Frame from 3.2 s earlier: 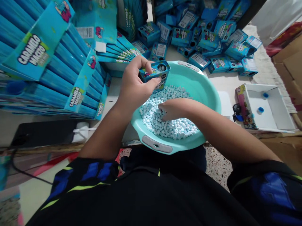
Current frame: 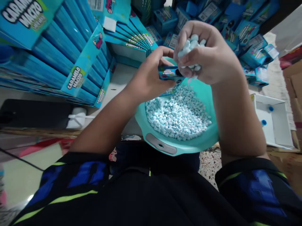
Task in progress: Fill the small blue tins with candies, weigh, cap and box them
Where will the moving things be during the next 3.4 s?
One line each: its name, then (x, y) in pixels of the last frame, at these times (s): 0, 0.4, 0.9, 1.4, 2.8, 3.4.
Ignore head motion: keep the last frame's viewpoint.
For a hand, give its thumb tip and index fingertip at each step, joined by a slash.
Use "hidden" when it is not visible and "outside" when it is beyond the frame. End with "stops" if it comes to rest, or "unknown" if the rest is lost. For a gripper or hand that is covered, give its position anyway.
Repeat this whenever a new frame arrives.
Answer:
small blue candy tin: (170, 77) (173, 78) (173, 76) (173, 73) (167, 66) (166, 65)
handful of pale blue candies: (192, 51) (184, 50) (186, 54) (182, 58) hidden hidden
left hand: (174, 85)/(176, 62) (178, 90)/(180, 59) (178, 87)/(182, 69) (178, 86)/(184, 61) (177, 73)/(162, 55) (179, 73)/(163, 46)
right hand: (180, 64)/(183, 52) (180, 50)/(185, 40) (182, 26)/(172, 33) (193, 11)/(187, 36) (186, 16)/(192, 49) (167, 56)/(174, 59)

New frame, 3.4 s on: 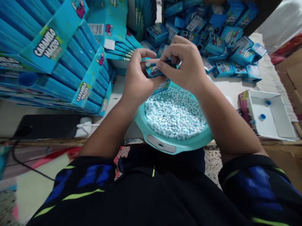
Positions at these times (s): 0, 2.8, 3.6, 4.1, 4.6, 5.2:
small blue candy tin: (159, 74) (161, 71) (219, 18) (242, 98) (242, 101) (242, 101)
left hand: (171, 79)/(155, 59) (157, 90)/(154, 48) (180, 80)/(170, 71) (177, 112)/(165, 105) (168, 123)/(162, 117) (166, 119)/(160, 117)
right hand: (159, 67)/(165, 69) (177, 44)/(171, 57) (231, 14)/(242, 0) (253, 97)/(249, 101) (260, 123)/(270, 118) (253, 122)/(251, 120)

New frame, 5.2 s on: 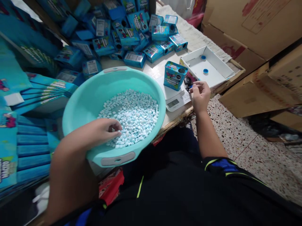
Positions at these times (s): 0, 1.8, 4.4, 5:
small blue candy tin: (175, 76) hidden hidden (75, 93)

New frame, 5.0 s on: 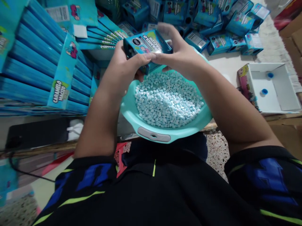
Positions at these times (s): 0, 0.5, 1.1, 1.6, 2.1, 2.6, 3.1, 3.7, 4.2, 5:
small blue candy tin: (147, 46) (145, 52) (242, 73) (238, 74) stops
left hand: (151, 57)/(140, 46) (149, 48)/(138, 41) (165, 98)/(158, 89) (169, 103)/(167, 91) (182, 104)/(179, 93) (182, 101)/(178, 93) (182, 100)/(178, 95) (182, 87)/(181, 88) (177, 84)/(178, 85) unknown
right hand: (150, 57)/(154, 29) (149, 71)/(140, 35) (243, 79)/(242, 74) (256, 94)/(256, 84) (266, 96)/(249, 92) (258, 96)/(250, 95) (255, 97)/(250, 97) (267, 101)/(257, 99) (173, 104)/(173, 97) (177, 97)/(174, 98)

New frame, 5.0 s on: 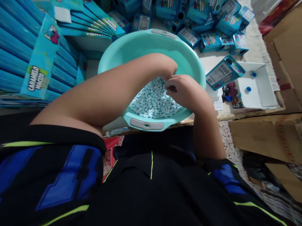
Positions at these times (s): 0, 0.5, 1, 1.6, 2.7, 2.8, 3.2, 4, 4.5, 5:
right hand: (167, 91)/(163, 92) (244, 29)/(249, 28) (235, 49)/(237, 47) (227, 62)/(226, 59) (250, 109)/(248, 106) (240, 110)/(236, 107) (230, 99)/(227, 98) (226, 101)/(228, 97) stops

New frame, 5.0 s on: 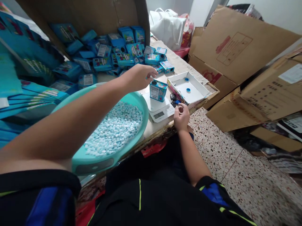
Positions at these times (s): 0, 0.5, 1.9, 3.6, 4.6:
small blue candy tin: (158, 90) (158, 90) (158, 90) (57, 38) hidden
left hand: (153, 79)/(158, 76) (145, 84)/(147, 69) (125, 123)/(122, 122) unknown
right hand: (177, 109)/(178, 104) (177, 109)/(179, 105) (146, 130)/(141, 126) outside unknown

